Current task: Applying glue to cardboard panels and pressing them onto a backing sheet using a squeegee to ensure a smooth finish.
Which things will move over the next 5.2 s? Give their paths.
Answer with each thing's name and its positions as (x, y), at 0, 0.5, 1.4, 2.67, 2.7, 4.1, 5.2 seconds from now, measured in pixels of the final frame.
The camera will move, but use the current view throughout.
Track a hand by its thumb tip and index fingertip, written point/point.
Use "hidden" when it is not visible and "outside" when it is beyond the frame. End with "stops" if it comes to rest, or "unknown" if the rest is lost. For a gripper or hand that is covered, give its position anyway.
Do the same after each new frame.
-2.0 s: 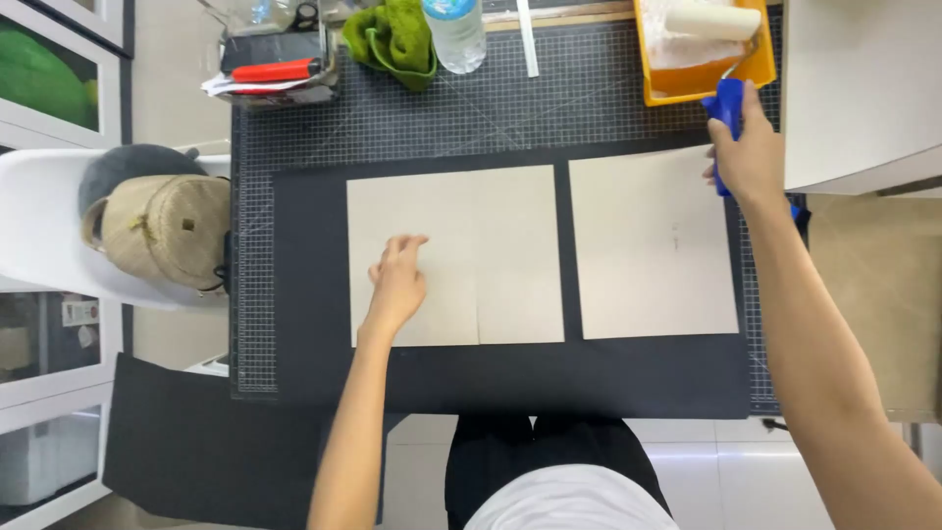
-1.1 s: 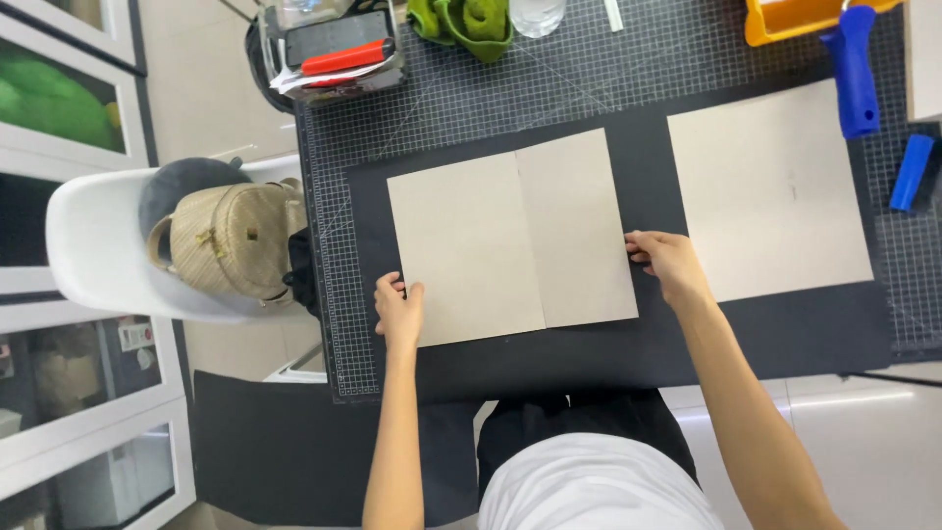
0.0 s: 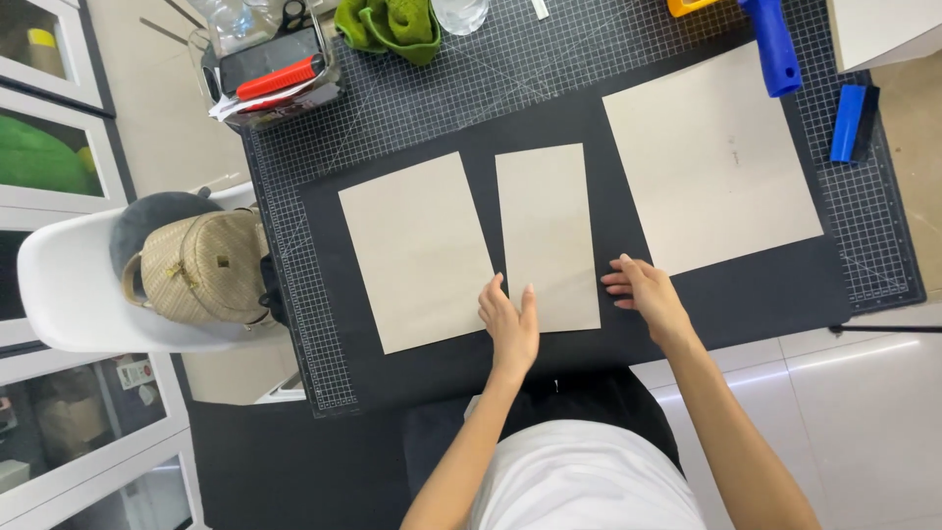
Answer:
narrow cardboard panel: (548, 238) (594, 236) (606, 202) (601, 170) (602, 170) (624, 163) (631, 159)
left hand: (524, 289)/(501, 278) (530, 259)/(539, 272) (482, 207)/(465, 193) (546, 121)/(554, 104) (547, 122)/(554, 104) (552, 126)/(562, 107) (551, 129)/(559, 108)
right hand: (624, 256)/(612, 266) (670, 263)/(601, 271) (577, 296)/(634, 241) (553, 265)/(607, 223) (554, 266)/(608, 223) (560, 265)/(611, 224) (561, 261)/(605, 227)

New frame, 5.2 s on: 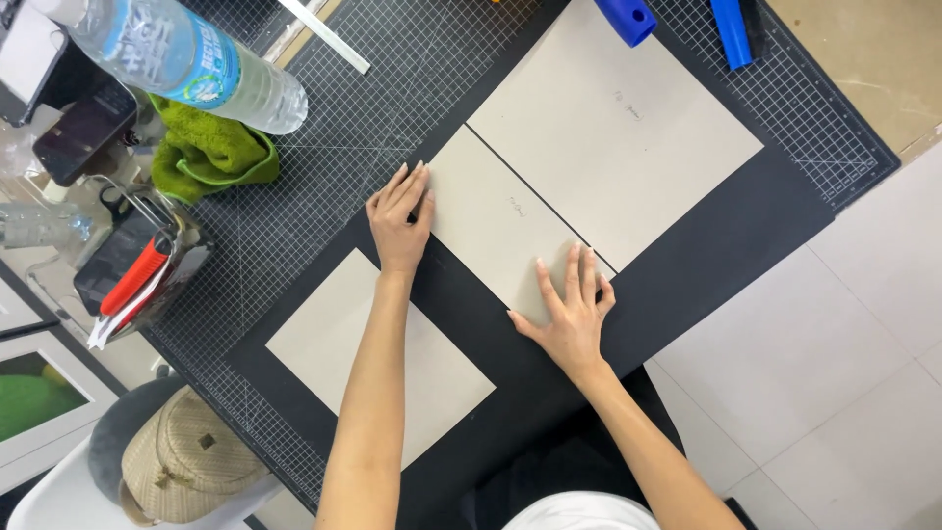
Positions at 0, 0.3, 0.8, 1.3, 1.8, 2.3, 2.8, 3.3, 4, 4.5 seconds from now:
narrow cardboard panel: (511, 225) (514, 224) (514, 226) (516, 224) (498, 253) stops
large cardboard panel: (612, 130) (612, 130) (612, 130) (612, 130) (612, 130) (612, 130) (611, 148) (598, 184) (560, 229) (624, 171)
black backing sheet: (525, 265) (525, 265) (525, 265) (525, 265) (525, 265) (525, 265) (505, 277) (487, 298) (479, 318) (497, 295)
left hand: (430, 191)/(426, 168) (435, 198)/(429, 170) (440, 204)/(432, 171) (449, 220)/(437, 175) (456, 239)/(434, 174) (458, 234)/(433, 174) (524, 207)/(493, 172) stops
right hand: (512, 312)/(536, 263) (512, 312)/(536, 263) (512, 313)/(536, 263) (513, 312)/(538, 262) (515, 310)/(539, 259) (517, 308)/(538, 260) (721, 170)/(745, 169) (722, 279)/(734, 231) (653, 327)/(644, 301) (767, 221)/(777, 173)

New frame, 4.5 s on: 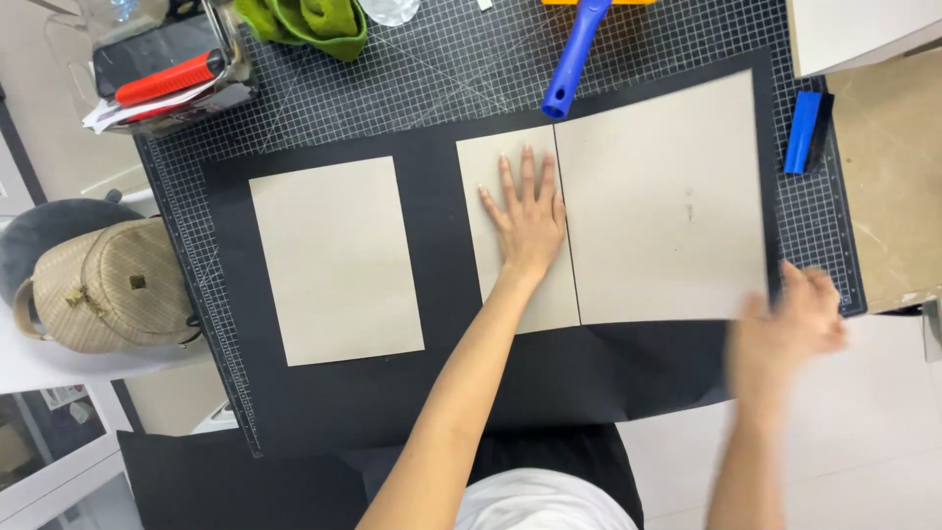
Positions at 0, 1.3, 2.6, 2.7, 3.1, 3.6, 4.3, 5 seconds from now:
medium cardboard panel: (336, 261) (336, 261) (350, 262) (380, 268) (392, 251) stops
left hand: (560, 195)/(549, 153) (545, 338)/(528, 289) (191, 307)/(246, 263) (242, 283)/(287, 253) (272, 270)/(309, 246) (287, 266)/(315, 248) stops
right hand: (757, 302)/(784, 267) (550, 276)/(566, 238) (445, 236)/(448, 260) (460, 236)/(462, 256) (461, 218)/(465, 235) (463, 218)/(467, 234) (466, 218)/(472, 233) (445, 180)/(456, 155)

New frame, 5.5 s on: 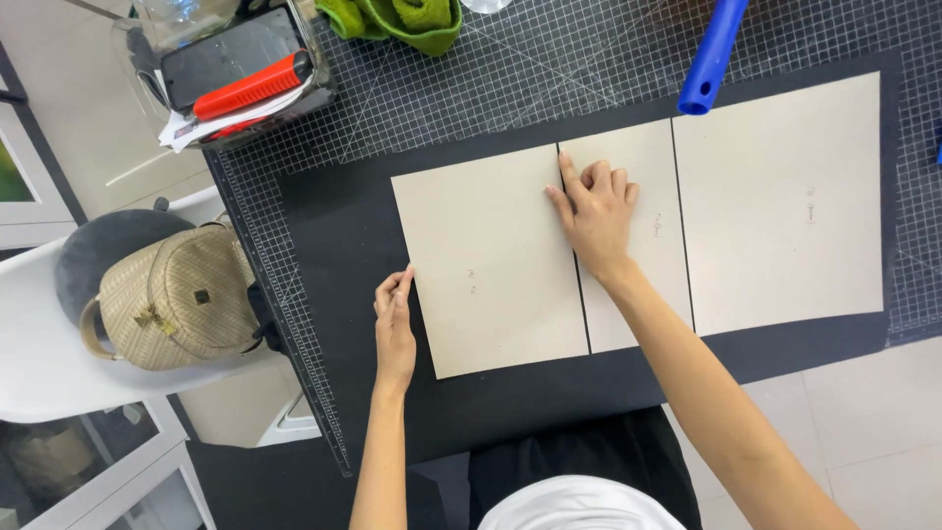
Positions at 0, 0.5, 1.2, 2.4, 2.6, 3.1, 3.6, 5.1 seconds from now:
left hand: (397, 295)/(410, 267) (455, 361)/(420, 313) (458, 363)/(425, 315) (417, 198)/(390, 170) (419, 200)/(391, 169) (423, 203)/(390, 169) (438, 215)/(384, 162) (408, 183)/(409, 175)
right hand: (548, 189)/(560, 158) (583, 373)/(584, 282) (574, 359)/(581, 278) (554, 214)/(557, 168) (555, 212)/(557, 167) (554, 213)/(556, 169) (554, 296)/(568, 232) (563, 156)/(577, 105)

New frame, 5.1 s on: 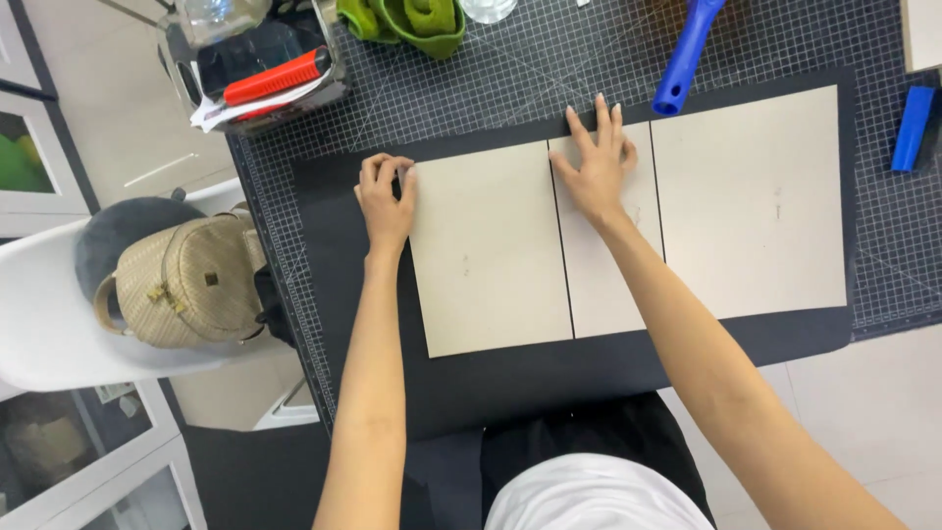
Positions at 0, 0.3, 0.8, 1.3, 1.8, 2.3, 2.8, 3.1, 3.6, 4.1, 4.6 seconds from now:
medium cardboard panel: (489, 249) (490, 249) (487, 248) (487, 248) (487, 248) (487, 248) (487, 248) (487, 248) (494, 253) (527, 313) (614, 477)
narrow cardboard panel: (611, 228) (611, 228) (611, 228) (611, 228) (611, 228) (611, 228) (611, 228) (611, 228) (611, 241) (651, 332) outside
large cardboard panel: (751, 208) (751, 208) (751, 208) (751, 208) (751, 208) (751, 208) (751, 208) (751, 208) (752, 228) (814, 342) outside
black backing sheet: (583, 259) (583, 259) (583, 259) (583, 259) (583, 259) (583, 259) (583, 259) (583, 259) (587, 271) (609, 348) outside
left hand: (410, 172)/(412, 166) (407, 165)/(406, 166) (407, 164)/(404, 167) (413, 178)/(401, 151) (481, 186)/(425, 158) (487, 183)/(420, 162) (554, 236)/(503, 203) (584, 272)/(540, 237) (455, 289)/(405, 277) outside/(844, 353) outside
right hand: (552, 155)/(565, 110) (549, 150)/(566, 106) (551, 150)/(566, 106) (538, 168)/(547, 122) (542, 294)/(572, 249) (660, 120)/(719, 94) (759, 172)/(804, 146) (784, 172)/(847, 163) (823, 264)/(845, 256) (883, 405)/(874, 369) (815, 464)/(856, 449)

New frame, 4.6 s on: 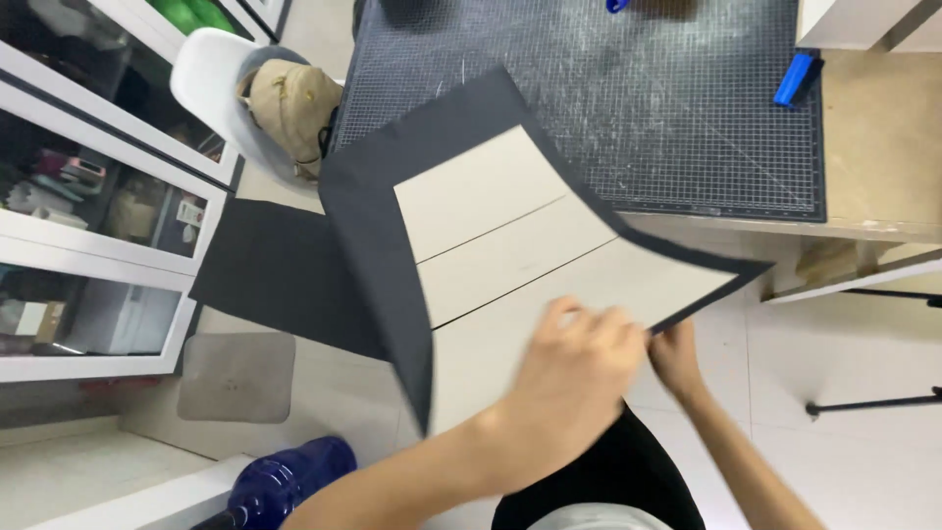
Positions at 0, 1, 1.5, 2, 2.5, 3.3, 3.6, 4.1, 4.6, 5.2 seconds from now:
black backing sheet: (486, 265) (471, 320) (592, 226) (567, 141) (568, 125) stops
blue squeegee with black edge: (798, 79) (798, 79) (798, 79) (798, 79) (675, 106) (487, 147) (515, 87) (561, 108) (567, 92) (600, 61)
left hand: (619, 357)/(627, 349) (99, 287)/(48, 282) (397, 154)/(384, 162) (439, 113)/(431, 91) (488, 106)/(484, 87) (475, 100)/(474, 86) (481, 106)/(487, 86) (528, 132)/(530, 100) (530, 130)/(530, 98) (526, 137)/(509, 93)
right hand: (635, 292)/(659, 264) (711, 194)/(693, 143) (634, 111)/(631, 94) (778, 107)/(800, 113) unknown

